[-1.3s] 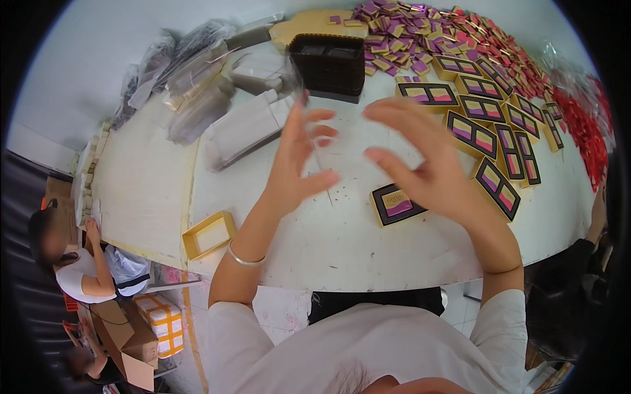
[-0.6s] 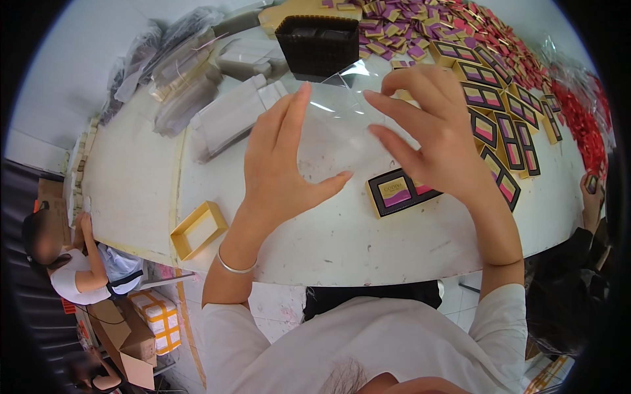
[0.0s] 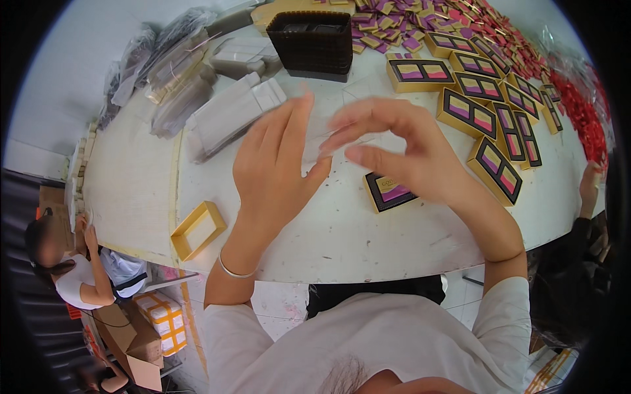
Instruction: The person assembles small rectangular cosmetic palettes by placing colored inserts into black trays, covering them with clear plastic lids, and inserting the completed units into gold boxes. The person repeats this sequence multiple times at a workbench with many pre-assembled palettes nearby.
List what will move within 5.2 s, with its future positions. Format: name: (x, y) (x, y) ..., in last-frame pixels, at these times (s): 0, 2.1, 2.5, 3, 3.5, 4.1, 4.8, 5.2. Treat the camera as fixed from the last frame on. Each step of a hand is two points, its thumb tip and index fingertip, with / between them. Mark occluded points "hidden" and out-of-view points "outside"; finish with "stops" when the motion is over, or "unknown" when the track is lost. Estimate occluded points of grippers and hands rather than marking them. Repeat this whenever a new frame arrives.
clear plastic sleeve: (323, 133) (359, 128) (413, 117) (414, 139) (395, 121) (407, 66) (412, 58) (421, 58)
left hand: (315, 151)/(306, 93) (292, 58)/(397, 112) (399, 107)/(401, 50) (386, 116)/(414, 86) (353, 123)/(377, 74) (416, 104)/(374, 25) (422, 132)/(411, 54) (423, 139)/(416, 45)
right hand: (351, 157)/(335, 127) (408, 167)/(382, 103) (438, 100)/(418, 74) (433, 110)/(407, 84) (445, 180)/(415, 99) (427, 130)/(415, 96) (437, 139)/(443, 23) (433, 144)/(451, 20)

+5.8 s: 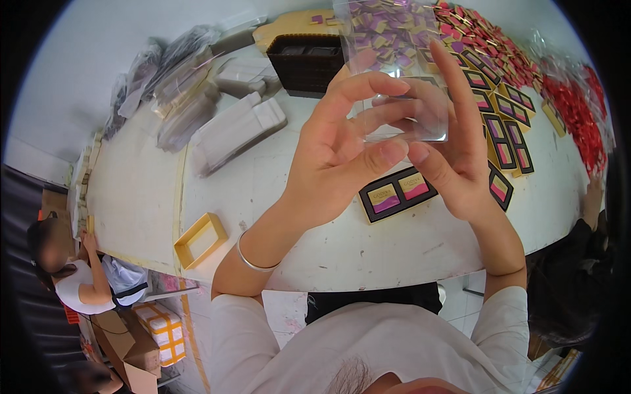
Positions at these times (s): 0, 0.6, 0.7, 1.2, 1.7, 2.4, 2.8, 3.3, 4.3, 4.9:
clear plastic sleeve: (399, 79) (400, 85) (400, 85) (395, 86) (393, 88) (374, 107) (328, 108) (310, 194) (339, 205) (391, 222)
filled gold box: (398, 193) (398, 193) (398, 193) (398, 193) (398, 193) (398, 193) (398, 193) (424, 200) (414, 202) (398, 222)
left hand: (404, 153)/(394, 78) (409, 154)/(401, 88) (406, 151)/(397, 86) (403, 161)/(386, 83) (402, 159)/(379, 85) (310, 99)/(347, 43) (323, 143)/(307, 88) (303, 217)/(304, 179) (324, 236)/(325, 184) (355, 250)/(364, 194)
right hand: (411, 151)/(431, 46) (410, 156)/(437, 53) (413, 164)/(437, 50) (423, 160)/(421, 45) (419, 163)/(405, 72) (382, 181)/(376, 121) (436, 146)/(437, 107) (438, 225)/(431, 182) (435, 227)/(425, 190) (447, 238)/(421, 170)

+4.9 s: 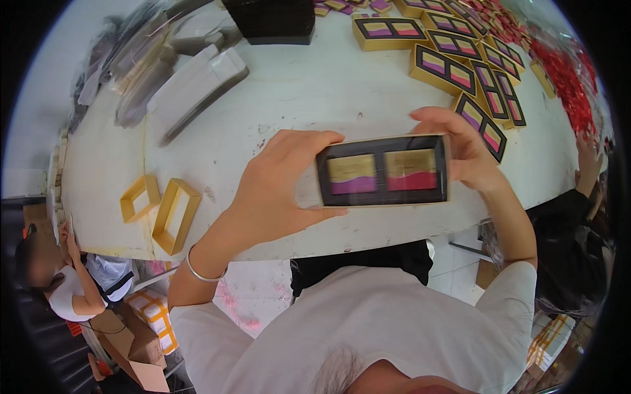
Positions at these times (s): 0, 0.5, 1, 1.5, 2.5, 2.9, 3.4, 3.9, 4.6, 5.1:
clear plastic sleeve: (375, 171) (374, 94) (366, 102) (363, 101) (366, 104) (362, 104) (363, 107) (540, 117) (540, 101) (540, 101)
filled gold box: (383, 171) (376, 92) (368, 101) (365, 100) (367, 103) (363, 103) (364, 107) (540, 117) (540, 101) (540, 101)
open gold box: (176, 216) (176, 216) (176, 216) (176, 216) (176, 216) (176, 216) (176, 216) (176, 216) (267, 186) (313, 157)
left hand: (335, 207)/(339, 140) (352, 129)/(361, 90) (355, 81)/(355, 57) (355, 101)/(349, 89) (357, 98)/(363, 82) (351, 111)/(353, 90) (352, 133)/(342, 126) (255, 196)/(226, 150) (300, 199)/(288, 150) (307, 195)/(304, 138)
right hand: (443, 189)/(406, 112) (396, 96)/(380, 38) (400, 90)/(367, 63) (392, 100)/(368, 91) (396, 103)/(371, 88) (391, 112)/(367, 95) (375, 146)/(371, 111) (541, 147)/(549, 129) (443, 69)/(435, 44) (326, 14)/outside

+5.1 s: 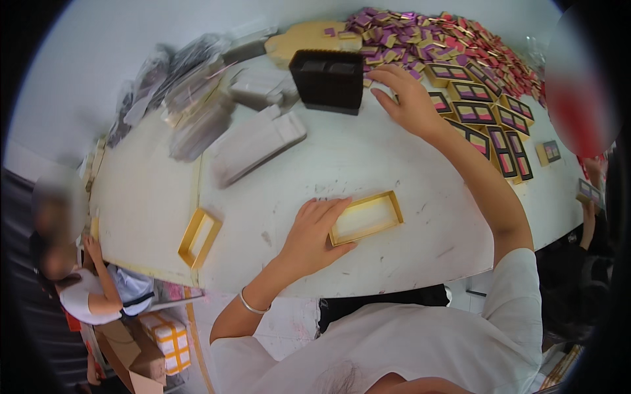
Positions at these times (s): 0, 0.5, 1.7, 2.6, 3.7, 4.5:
open gold box: (365, 218) (385, 194) (416, 205) (414, 196) stops
black plastic tray: (326, 65) (325, 67) (421, 201) (412, 196) stops
purple and gold square insert: hidden hidden hidden hidden (409, 199) (395, 203)
left hand: (351, 246)/(354, 200) (366, 225)/(366, 178) (387, 225)/(396, 180) (387, 225)/(393, 180) (398, 222)/(398, 175) (393, 225)/(388, 190)
right hand: (375, 92)/(372, 76) (348, 89)/(348, 83) (448, 218)/(439, 204) (444, 149)/(441, 141) (419, 210)/(418, 194) (425, 127)/(420, 124)

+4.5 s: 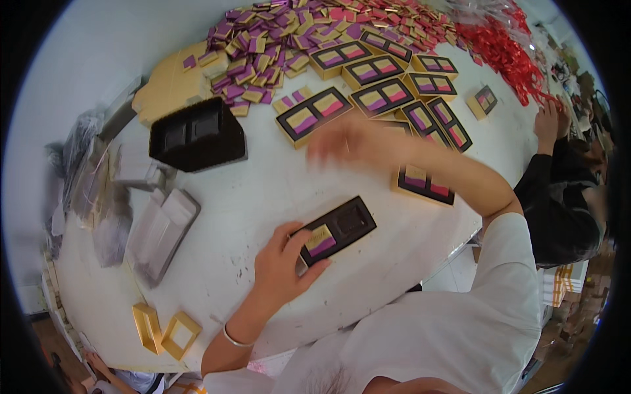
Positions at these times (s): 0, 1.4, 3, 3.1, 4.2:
open gold box: (336, 232) (329, 237) (402, 186) (401, 182) (374, 227)
open gold box: (180, 335) (180, 335) (179, 332) (184, 331) (319, 257)
open gold box: (148, 327) (148, 327) (148, 327) (148, 327) (275, 235)
black plastic tray: (336, 230) (329, 234) (405, 181) (404, 177) (379, 222)
purple and gold square insert: (318, 240) (319, 239) (395, 176) (395, 173) hidden
pink and gold square insert: hidden (393, 160) (424, 173) (422, 169) hidden
left hand: (325, 262)/(306, 232) (331, 254)/(315, 232) (195, 341)/(162, 325) (203, 340)/(169, 324) (299, 269)/(262, 232)
right hand: (325, 146)/(317, 143) (381, 159)/(364, 142) (422, 188)/(423, 166) (422, 184)/(422, 162) (211, 131)/(216, 119)

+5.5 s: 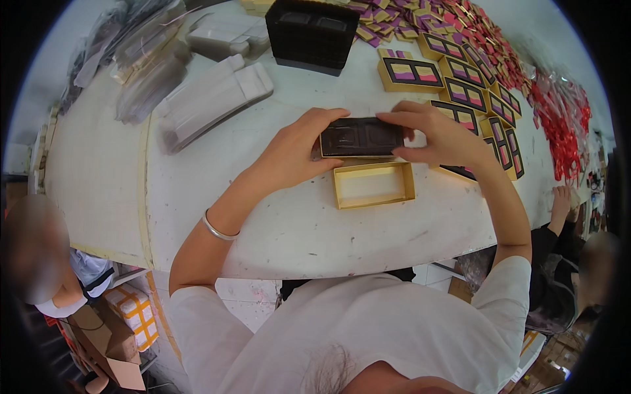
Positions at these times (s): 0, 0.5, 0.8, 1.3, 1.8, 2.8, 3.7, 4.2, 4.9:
open gold box: (374, 184) (374, 184) (374, 184) (374, 184) (374, 184) (374, 197) (366, 201) (376, 193) (376, 193)
black plastic tray: (313, 20) (313, 20) (313, 20) (313, 20) (313, 12) (377, 197) (368, 199) (376, 192) (376, 192)
left hand: (337, 163)/(342, 114) (333, 165)/(341, 120) (331, 166)/(341, 123) (338, 167)/(341, 123) (345, 147)/(325, 97) (347, 222)/(352, 174) (337, 226)/(348, 177) (343, 166)/(333, 110) (346, 162)/(355, 112)
right hand: (408, 154)/(385, 121) (408, 146)/(392, 133) (407, 145)/(398, 135) (387, 123)/(389, 119) (341, 21)/(348, 19) (404, 220)/(392, 192) (398, 228)/(394, 211) (394, 35)/(402, 28) (380, 145)/(363, 142)

